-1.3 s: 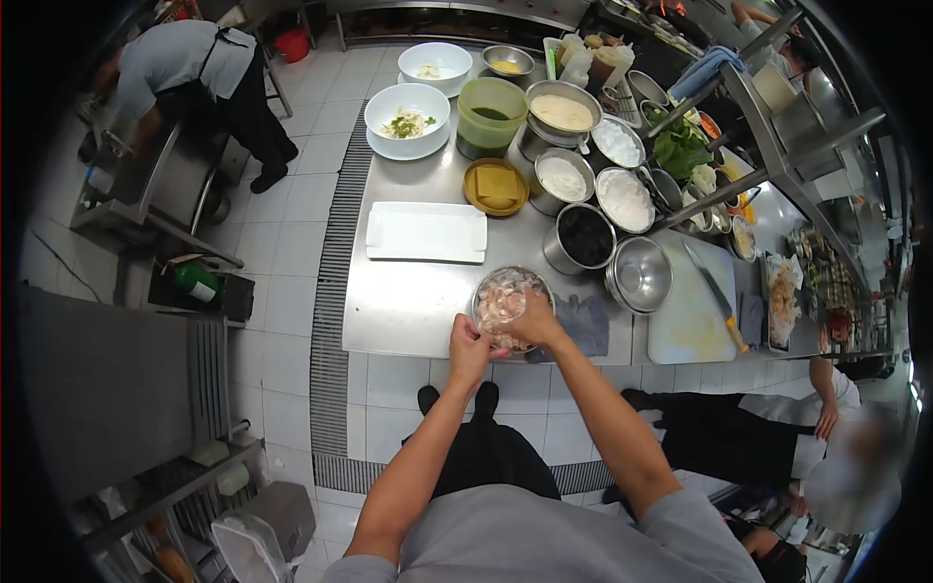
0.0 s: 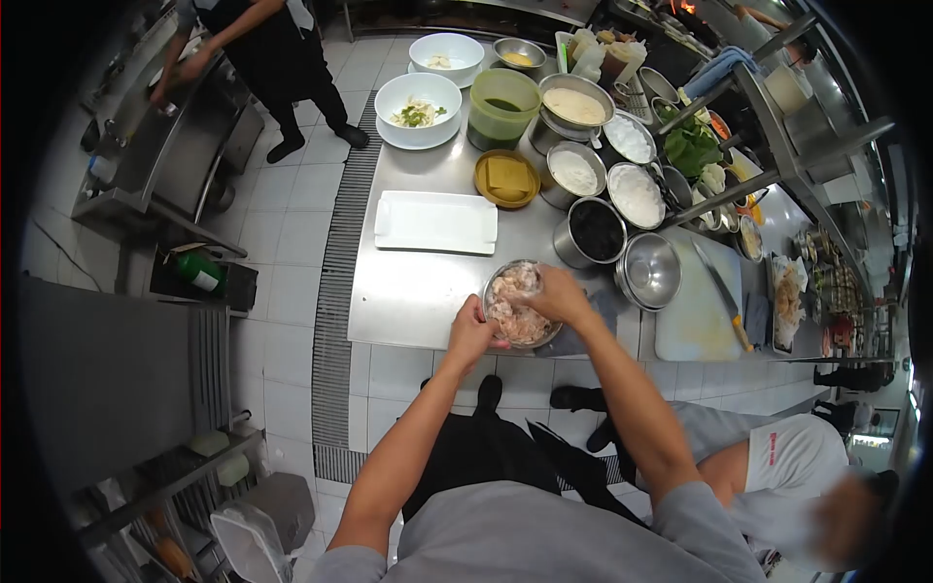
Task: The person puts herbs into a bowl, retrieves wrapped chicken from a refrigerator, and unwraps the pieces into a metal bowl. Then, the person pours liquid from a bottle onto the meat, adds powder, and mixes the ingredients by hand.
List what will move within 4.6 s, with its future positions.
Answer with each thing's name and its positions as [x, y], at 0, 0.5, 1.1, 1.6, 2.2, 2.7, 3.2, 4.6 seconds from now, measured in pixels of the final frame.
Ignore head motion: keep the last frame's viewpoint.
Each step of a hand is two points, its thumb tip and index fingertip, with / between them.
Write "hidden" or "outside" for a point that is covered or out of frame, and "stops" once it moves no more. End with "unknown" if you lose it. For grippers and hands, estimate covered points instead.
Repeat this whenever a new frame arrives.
metal bowl of raw chicken pieces: [522, 305] [521, 302] [480, 327] [499, 311] [597, 220] [585, 204] [540, 248] [514, 286]
left hand: [498, 321]/[485, 312] [497, 324]/[483, 316] [456, 355]/[442, 349] [471, 337]/[457, 328] [573, 245]/[558, 237] [564, 231]/[548, 226] [521, 276]/[502, 270] [493, 305]/[480, 297]
right hand: [525, 295]/[531, 278] [533, 327]/[530, 310] [484, 355]/[477, 340] [499, 328]/[500, 318] [616, 132]/[618, 125] [631, 114]/[628, 111] [553, 237]/[530, 225] [510, 299]/[500, 262]

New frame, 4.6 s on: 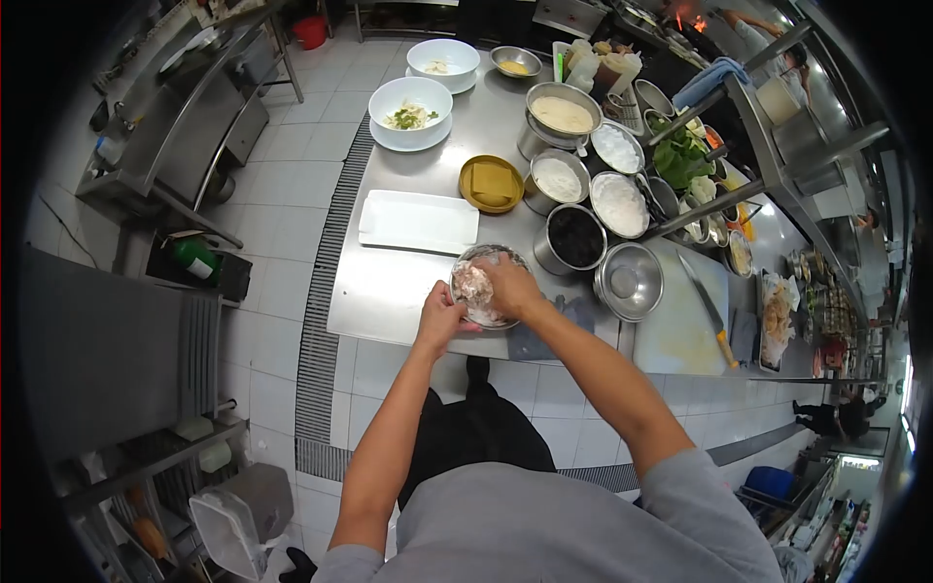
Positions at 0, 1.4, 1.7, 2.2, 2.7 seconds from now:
metal bowl of raw chicken pieces: [488, 287] [509, 277] [509, 277] [506, 284] [503, 286]
left hand: [467, 305]/[454, 296] [477, 359]/[480, 345] [385, 233]/[378, 222] [483, 303]/[468, 280] [480, 306]/[471, 277]
right hand: [485, 300]/[477, 263] [499, 277]/[512, 248] [516, 284]/[502, 265] [510, 294]/[514, 251] [507, 301]/[502, 263]

